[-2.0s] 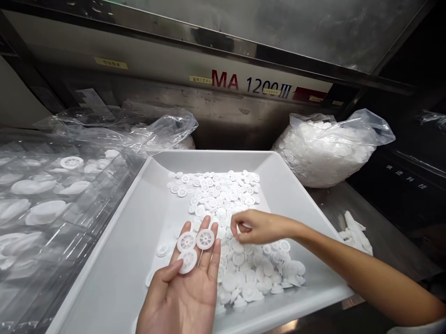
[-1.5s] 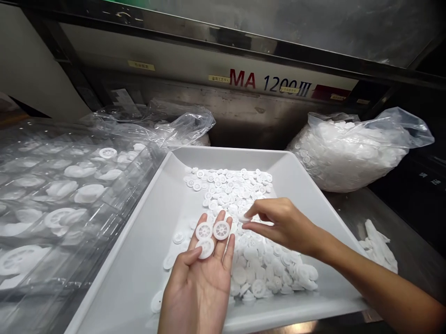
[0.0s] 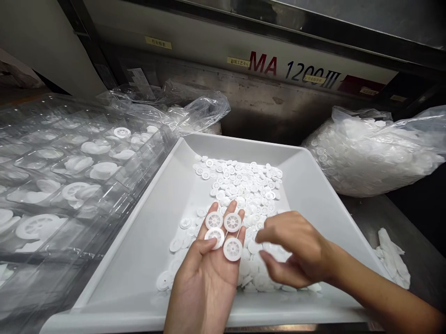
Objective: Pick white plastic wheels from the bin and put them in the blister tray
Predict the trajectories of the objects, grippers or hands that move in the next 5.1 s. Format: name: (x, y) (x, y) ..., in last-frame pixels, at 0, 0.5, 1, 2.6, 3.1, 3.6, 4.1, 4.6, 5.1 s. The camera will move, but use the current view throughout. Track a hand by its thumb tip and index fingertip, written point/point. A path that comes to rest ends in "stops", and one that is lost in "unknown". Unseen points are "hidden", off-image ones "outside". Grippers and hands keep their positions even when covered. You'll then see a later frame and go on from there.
handful of white plastic wheels: (224, 232) hidden hidden (263, 262) (265, 261) (265, 261) (266, 262) (266, 260) (269, 258)
right hand: (266, 250)/(263, 251) (429, 73)/(434, 61) (273, 220)/(251, 194) (307, 238)/(283, 200) (309, 237)/(283, 198) (310, 236)/(282, 198) (309, 237)/(283, 200) (310, 238)/(283, 200) (311, 240)/(288, 200)

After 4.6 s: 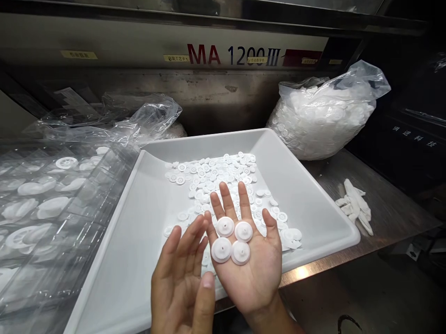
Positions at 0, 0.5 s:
left hand: (208, 262)/(180, 229) (215, 256)/(188, 224)

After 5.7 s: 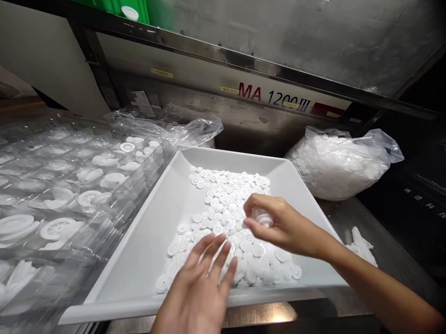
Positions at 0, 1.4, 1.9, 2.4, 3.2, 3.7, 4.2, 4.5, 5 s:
handful of white plastic wheels: hidden (231, 249) (231, 247) (229, 247) (229, 245) (224, 243) stops
white spoked plastic wheel: hidden (242, 252) (241, 251) (240, 252) (238, 252) (234, 248) stops
right hand: (243, 229)/(247, 227) (232, 232)/(230, 230) (240, 219)/(238, 215) (242, 233)/(240, 230) (244, 217)/(247, 222) (249, 237)/(238, 234) (242, 228)/(244, 230) (240, 230)/(245, 234) (245, 232)/(247, 228)

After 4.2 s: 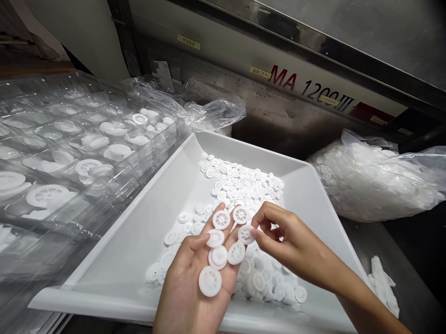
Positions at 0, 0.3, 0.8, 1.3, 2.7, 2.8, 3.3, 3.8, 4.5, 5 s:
white spoked plastic wheel: (236, 253) (237, 256) (236, 257) (241, 262) (239, 268) (239, 266) (239, 253) (238, 248) (241, 249) (242, 252)
left hand: (219, 229)/(223, 207) (219, 228)/(224, 207) (217, 229)/(223, 205) (230, 237)/(230, 208) (230, 235)/(227, 210) (229, 234)/(227, 210) (223, 232)/(226, 210) (223, 230)/(226, 205) (229, 234)/(227, 207) (229, 239)/(224, 209)
right hand: (252, 235)/(254, 237) (249, 236)/(254, 242) (257, 243)/(260, 239) (251, 227)/(244, 209) (249, 237)/(244, 218) (251, 242)/(245, 217) (251, 260)/(238, 260) (251, 257)/(242, 259) (263, 247)/(258, 245) (267, 230)/(256, 227)

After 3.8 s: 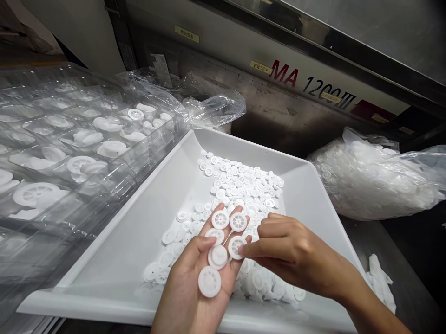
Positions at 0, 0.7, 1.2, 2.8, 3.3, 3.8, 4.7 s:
handful of white plastic wheels: (220, 246) (222, 247) (223, 250) hidden hidden (228, 247) (231, 264)
white spoked plastic wheel: (238, 248) (240, 249) (242, 252) (254, 259) (259, 267) (248, 259) (248, 264)
left hand: (223, 230)/(225, 204) (229, 234)/(226, 206) (229, 239)/(224, 207) unknown
right hand: (251, 257)/(242, 260) (264, 248)/(259, 245) (268, 230)/(257, 227) (259, 276)/(251, 249) (257, 272)/(250, 255) (255, 273)/(245, 250) (257, 272)/(237, 274)

